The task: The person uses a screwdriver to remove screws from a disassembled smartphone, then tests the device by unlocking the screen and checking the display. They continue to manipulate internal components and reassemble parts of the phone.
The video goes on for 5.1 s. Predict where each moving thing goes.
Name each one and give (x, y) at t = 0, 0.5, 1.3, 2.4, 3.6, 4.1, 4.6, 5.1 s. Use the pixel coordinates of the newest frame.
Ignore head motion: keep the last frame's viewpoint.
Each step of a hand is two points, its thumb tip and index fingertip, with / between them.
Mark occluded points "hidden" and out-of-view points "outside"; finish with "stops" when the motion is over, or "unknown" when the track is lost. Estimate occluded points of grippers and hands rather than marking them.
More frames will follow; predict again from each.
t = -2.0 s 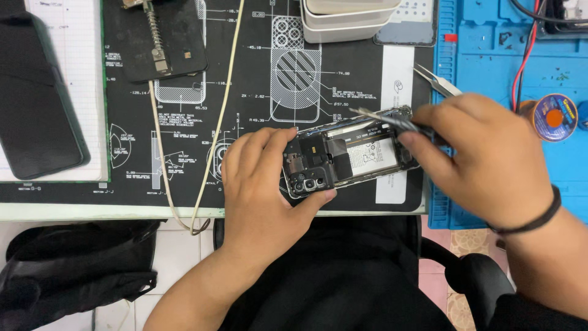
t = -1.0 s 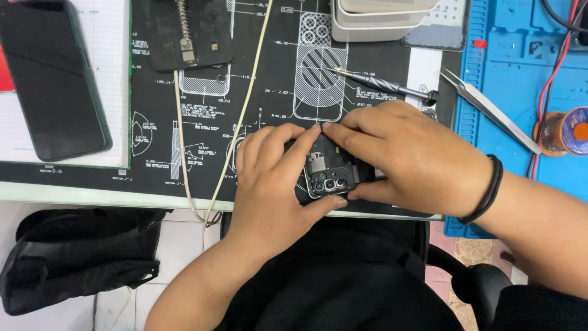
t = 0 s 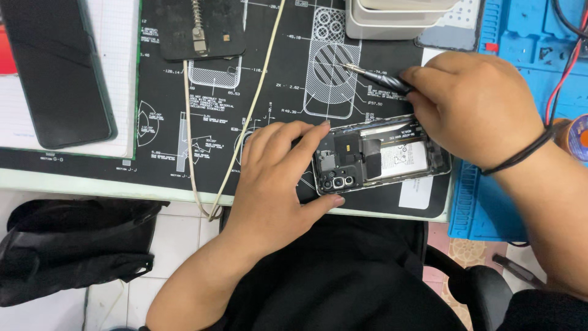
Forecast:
disassembled smartphone: (380, 154) (377, 158) (369, 160) (367, 177) (470, 192) (474, 201) (473, 192) (460, 186)
precision screwdriver: (395, 83) (425, 162) (477, 145) (392, 101) stops
black and gray motherboard cover: (345, 159) (345, 159) (308, 62) (301, 82) stops
left hand: (337, 202)/(325, 128) (334, 206)/(325, 131) (272, 70)/(267, 41) (297, 178)/(287, 157) (426, 178)/(359, 73) (436, 248)/(413, 125) (429, 255)/(402, 134) (428, 252)/(395, 135)
right hand: (413, 97)/(404, 75) (471, 176)/(462, 151) (516, 155)/(515, 139) (367, 210)/(337, 156) (567, 208)/(495, 140) (568, 211)/(474, 144) (569, 211)/(461, 128) (548, 196)/(457, 136)

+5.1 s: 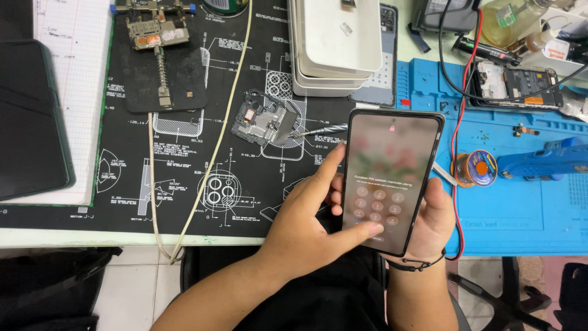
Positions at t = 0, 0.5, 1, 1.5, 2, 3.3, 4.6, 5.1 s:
disassembled smartphone: (388, 182) (388, 182) (386, 174) (389, 181) (357, 177) (398, 184) (394, 182) (394, 180)
left hand: (374, 233)/(340, 149) (373, 244)/(336, 141) (374, 243)/(334, 138) (382, 250)/(341, 143) (348, 245)/(348, 164) (366, 231)/(352, 150) (370, 238)/(346, 143) (370, 239)/(345, 143)
right hand: (440, 183)/(382, 152) (440, 184)/(389, 151) (435, 179)/(390, 154) (430, 204)/(379, 155) (349, 228)/(367, 164) (448, 196)/(387, 147) (447, 189)/(383, 154) (449, 185)/(373, 158)

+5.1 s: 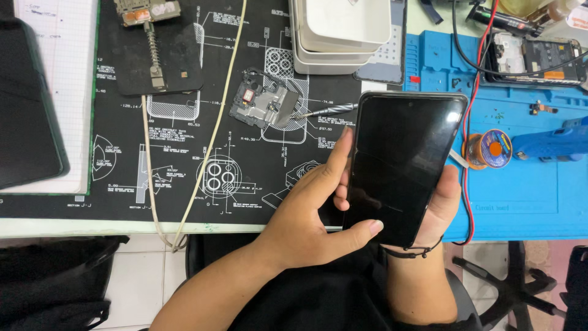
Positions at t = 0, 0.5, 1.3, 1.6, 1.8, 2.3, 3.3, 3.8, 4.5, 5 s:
disassembled smartphone: (401, 168) (394, 167) (394, 170) (409, 170) (402, 169) (401, 167) (402, 167) (363, 187) (337, 185) (333, 183)
left hand: (374, 232)/(346, 128) (363, 191)/(348, 130) (372, 239)/(341, 136) (373, 235)/(340, 138) (375, 235)/(345, 141) (375, 240)/(350, 134) (376, 248)/(350, 135) (315, 229)/(268, 118) (309, 225)/(301, 152) (321, 231)/(297, 172)
right hand: (462, 173)/(378, 144) (455, 171)/(392, 135) (453, 174)/(389, 136) (468, 180)/(389, 142) (458, 176)/(387, 141) (455, 173)/(398, 142) (457, 171)/(409, 147) (350, 229)/(371, 149) (336, 224)/(328, 160) (332, 226)/(328, 167)

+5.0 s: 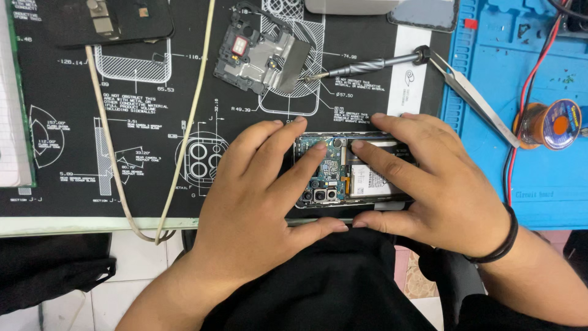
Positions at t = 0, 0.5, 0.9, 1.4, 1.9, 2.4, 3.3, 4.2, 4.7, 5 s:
disassembled smartphone: (367, 171) (366, 169) (364, 168) (367, 173) (368, 173) (369, 173) (506, 200) (537, 194) (525, 181) (516, 185)
left hand: (343, 233)/(317, 152) (339, 230)/(321, 151) (339, 233)/(321, 150) (341, 235)/(320, 153) (344, 236)/(315, 154) (335, 230)/(316, 154) (478, 289)/(411, 120) (484, 283)/(461, 121) (470, 241)/(454, 117) (470, 223)/(438, 126)
right hand: (358, 225)/(361, 148) (352, 225)/(346, 155) (351, 223)/(344, 156) (349, 225)/(340, 157) (351, 221)/(334, 162) (363, 218)/(335, 162) outside/(499, 133) outside/(517, 130) outside/(515, 118) outside/(522, 119)

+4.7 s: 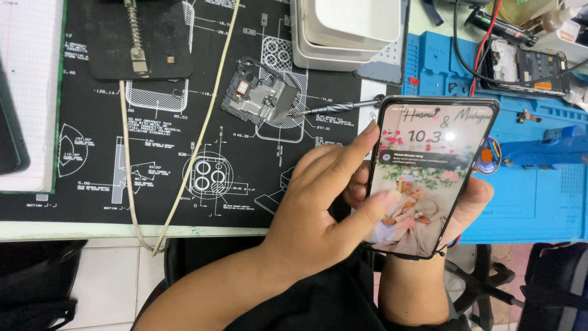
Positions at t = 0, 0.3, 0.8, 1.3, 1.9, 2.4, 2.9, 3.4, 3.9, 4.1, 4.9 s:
disassembled smartphone: (424, 175) (420, 177) (417, 177) (411, 183) (405, 185) (400, 187) (393, 191) (409, 187) (355, 178) (348, 184) (339, 189)
left hand: (396, 211)/(374, 129) (393, 197)/(364, 131) (398, 190)/(365, 126) (392, 186)/(359, 134) (385, 180)/(352, 143) (376, 174)/(344, 144) (382, 183)/(347, 118) (370, 183)/(342, 126) (306, 174)/(285, 137) (320, 202)/(296, 139) (311, 217)/(284, 134)
right hand: (492, 187)/(418, 142) (487, 186)/(422, 143) (487, 181)/(424, 141) (473, 184)/(419, 139) (471, 186)/(405, 141) (465, 186)/(411, 149) (459, 190)/(403, 143) (470, 199)/(398, 142) (341, 213)/(344, 133) (337, 218)/(329, 147) (317, 160)/(304, 149)

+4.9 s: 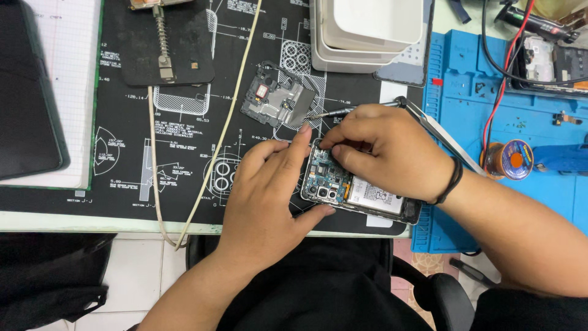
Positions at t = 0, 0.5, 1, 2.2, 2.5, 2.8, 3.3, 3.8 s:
left hand: (332, 213)/(307, 128) (332, 210)/(309, 128) (334, 210)/(310, 128) (332, 210)/(301, 123) (334, 213)/(299, 124) (332, 213)/(301, 124) (320, 210)/(307, 128) (317, 201)/(298, 125)
right hand: (340, 155)/(327, 144) (340, 151)/(327, 142) (338, 155)/(325, 141) (328, 165)/(313, 150) (330, 162)/(312, 151) (332, 159)/(316, 151) (356, 227)/(357, 145) (355, 214)/(361, 145)

